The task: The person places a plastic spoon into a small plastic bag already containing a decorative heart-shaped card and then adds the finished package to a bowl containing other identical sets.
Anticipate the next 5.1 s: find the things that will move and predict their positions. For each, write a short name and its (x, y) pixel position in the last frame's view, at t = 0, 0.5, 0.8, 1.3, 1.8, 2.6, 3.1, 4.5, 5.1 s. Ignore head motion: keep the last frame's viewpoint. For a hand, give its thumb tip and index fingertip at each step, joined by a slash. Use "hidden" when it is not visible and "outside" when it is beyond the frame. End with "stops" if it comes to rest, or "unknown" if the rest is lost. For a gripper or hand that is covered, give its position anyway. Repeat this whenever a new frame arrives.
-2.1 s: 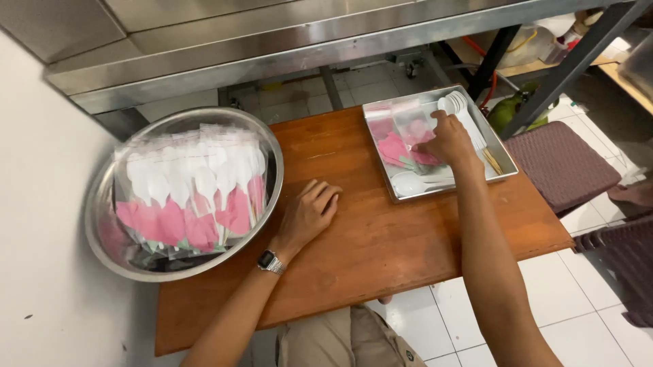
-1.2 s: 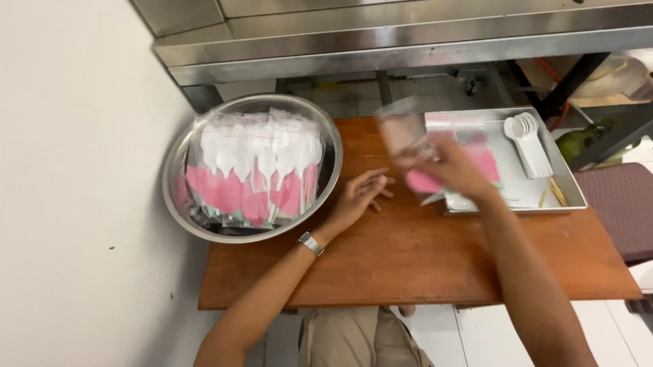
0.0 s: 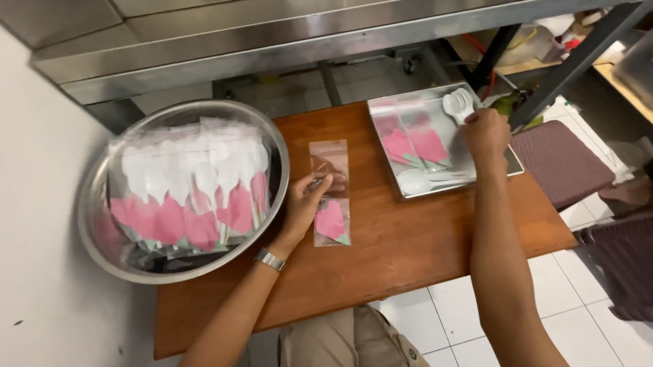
clear plastic bag with pink card: (331, 194) (334, 189) (337, 193) (332, 201) (335, 203) (333, 206) (331, 206) (331, 209) (335, 186)
white plastic spoon: (458, 118) (452, 109) (431, 91) (383, 113) (379, 121) (350, 151) (339, 172) (338, 212) (341, 191)
left hand: (340, 173)/(342, 168) (341, 175)/(342, 167) (336, 178)/(341, 172) (335, 182)/(337, 173) (344, 185)/(338, 182) (341, 177)/(336, 172) stops
right hand: (470, 126)/(468, 120) (464, 119)/(461, 113) (413, 105)/(453, 66) (372, 126)/(410, 75) (375, 119)/(406, 91) (351, 146)/(362, 106) (345, 154)/(345, 129) (335, 163)/(343, 166) (346, 156)/(346, 148)

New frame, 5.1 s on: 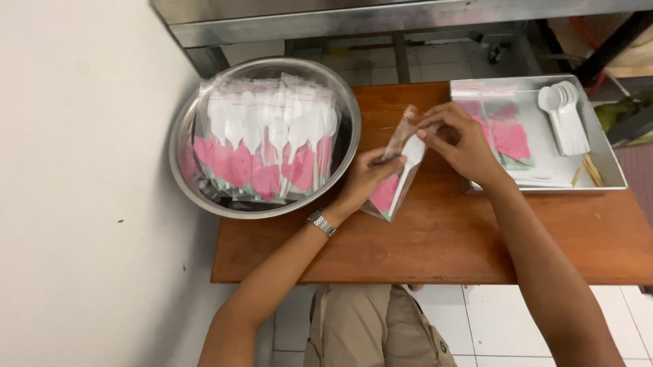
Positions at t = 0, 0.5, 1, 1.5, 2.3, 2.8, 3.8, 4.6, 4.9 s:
white plastic spoon: (406, 171) (405, 176) (406, 168) (404, 189) (405, 169) stops
wooden toothpick: hidden hidden hidden hidden hidden hidden hidden (449, 100) (437, 120)
left hand: (408, 159)/(406, 152) (410, 159)/(405, 152) (404, 153)/(399, 143) (400, 150)/(397, 141) (400, 158)/(393, 148) (405, 160)/(399, 156) (406, 162)/(397, 162) (407, 164)/(403, 140) (413, 170)/(411, 142)
right hand: (418, 137)/(420, 129) (416, 140)/(423, 136) (427, 128)/(429, 120) (437, 125)/(435, 112) (548, 85)/(552, 92) (587, 169)/(587, 172) (569, 171)/(589, 167) (456, 99)/(468, 81) (447, 111)/(451, 104)

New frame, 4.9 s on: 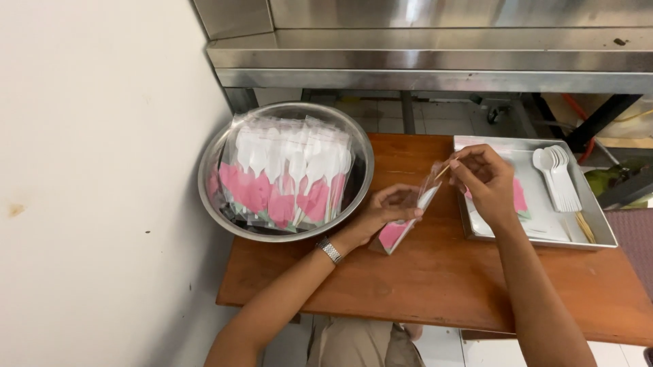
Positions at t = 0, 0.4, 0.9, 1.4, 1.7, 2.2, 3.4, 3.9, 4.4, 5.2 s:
clear plastic bag with pink card: (409, 209) (407, 209) (406, 206) (412, 214) (414, 199) (420, 201) (246, 167) stops
white plastic spoon: (414, 215) (413, 214) (414, 212) (417, 221) (418, 207) (427, 209) (251, 170) stops
wooden toothpick: (445, 170) (436, 185) hidden hidden hidden hidden hidden hidden hidden hidden
clear plastic bag with pink card: hidden hidden hidden hidden hidden hidden (512, 182) (512, 182) (509, 180) (406, 204)
left hand: (422, 213)/(420, 188) (421, 208)/(419, 186) (422, 202)/(422, 182) (426, 214)/(427, 192) (428, 199)/(424, 177) (430, 201)/(424, 179) (437, 225)/(431, 218) (420, 211)/(419, 208) (422, 211)/(418, 212) (404, 204)/(393, 195)
right hand: (454, 163)/(458, 158) (444, 170)/(447, 165) (446, 169)/(441, 174) (470, 169)/(441, 196) (448, 183)/(447, 169) (457, 171)/(448, 169) (558, 164)/(557, 159) (509, 194)/(527, 181) (524, 183)/(532, 181) (500, 164)/(488, 163)

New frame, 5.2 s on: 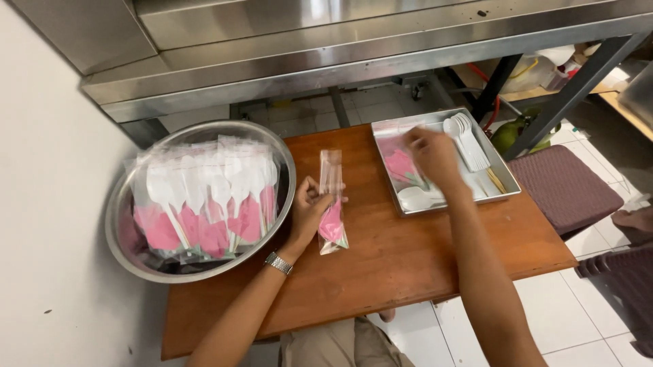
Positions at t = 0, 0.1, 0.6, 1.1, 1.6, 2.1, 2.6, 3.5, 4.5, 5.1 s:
clear plastic bag with pink card: (332, 202) (332, 201) (335, 198) (336, 199) (345, 204) (345, 208) (344, 209) (343, 207) (337, 202) (338, 207)
white plastic spoon: (460, 142) (460, 141) (457, 139) (455, 141) (424, 107) (389, 131) (380, 138) (360, 164) (348, 186) (345, 204)
left hand: (334, 201)/(321, 195) (334, 198)/(324, 183) (335, 189)/(335, 185) (338, 190)/(334, 180) (351, 196)/(344, 183) (354, 201)/(348, 184) (355, 202)/(350, 184) (350, 197)/(349, 184) (348, 189)/(348, 175) (355, 191)/(350, 178)
right hand: (412, 141)/(403, 143) (439, 128)/(444, 125) (466, 153)/(463, 147) (465, 152)/(465, 147) (409, 125)/(411, 121) (374, 148)/(409, 110) (367, 155)/(393, 117) (366, 156)/(367, 122) (355, 167)/(352, 153) (354, 160)/(357, 170)

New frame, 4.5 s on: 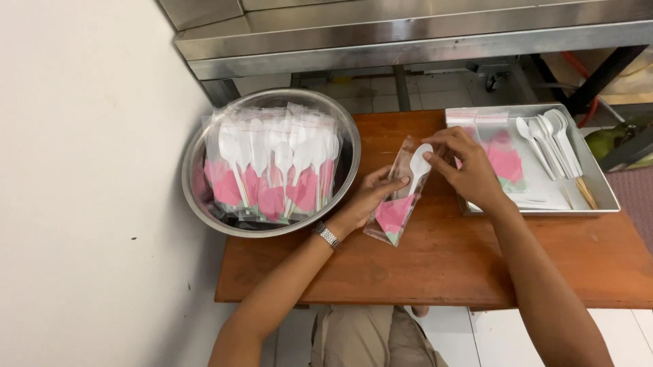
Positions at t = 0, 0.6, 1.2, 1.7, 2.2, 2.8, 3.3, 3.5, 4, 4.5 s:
clear plastic bag with pink card: (401, 192) (398, 198) (398, 191) (400, 195) (403, 194) (404, 194) (404, 196) (404, 190) (414, 177) (419, 176)
white plastic spoon: (415, 177) (406, 196) (402, 191) (404, 195) (401, 197) (404, 199) (405, 201) (402, 195) (410, 185) (411, 186)
wooden toothpick: hidden hidden hidden hidden (454, 143) (437, 166) (432, 172) hidden hidden hidden
left hand: (412, 180)/(413, 165) (420, 183)/(415, 169) (408, 176)/(405, 166) (409, 180)/(408, 170) (411, 192)/(409, 176) (417, 193)/(417, 177) (417, 191)/(418, 180) (414, 183)/(411, 165) (411, 172)/(409, 153) (409, 180)/(407, 169)
right hand: (424, 158)/(423, 143) (425, 150)/(424, 161) (554, 189)/(565, 180) (563, 191)/(559, 182) (471, 137)/(474, 136) (445, 160)/(447, 155) (439, 170)/(433, 165) (447, 158)/(431, 169) (429, 166)/(430, 159) (441, 159)/(437, 161)

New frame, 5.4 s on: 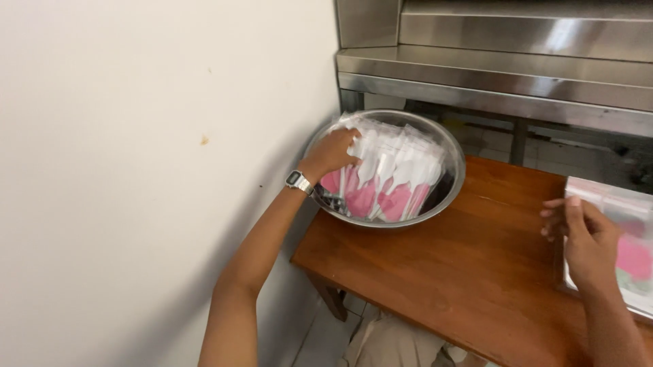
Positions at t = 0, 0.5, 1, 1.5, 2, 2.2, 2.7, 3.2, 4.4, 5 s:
clear plastic bag with pink card: hidden (586, 224) (586, 224) (618, 217) (483, 235) (484, 247) (486, 245) (484, 244) (483, 251) (486, 254)
white plastic spoon: hidden hidden outside outside outside outside outside outside (540, 219) (526, 226)
left hand: (360, 164)/(360, 138) (509, 272)/(508, 264) (496, 247)/(505, 237) (501, 239)/(508, 231) (493, 204)/(498, 204) (500, 236)/(497, 229) (497, 224)/(505, 221) (500, 230)/(501, 226) (507, 239)/(507, 237) (508, 244)/(506, 238)
right hand: (573, 196)/(548, 208) outside (578, 242)/(610, 230) (605, 217)/(620, 216) (522, 226)/(517, 220) (632, 223)/(640, 220) outside outside (569, 199)/(566, 186) (557, 205)/(548, 200)

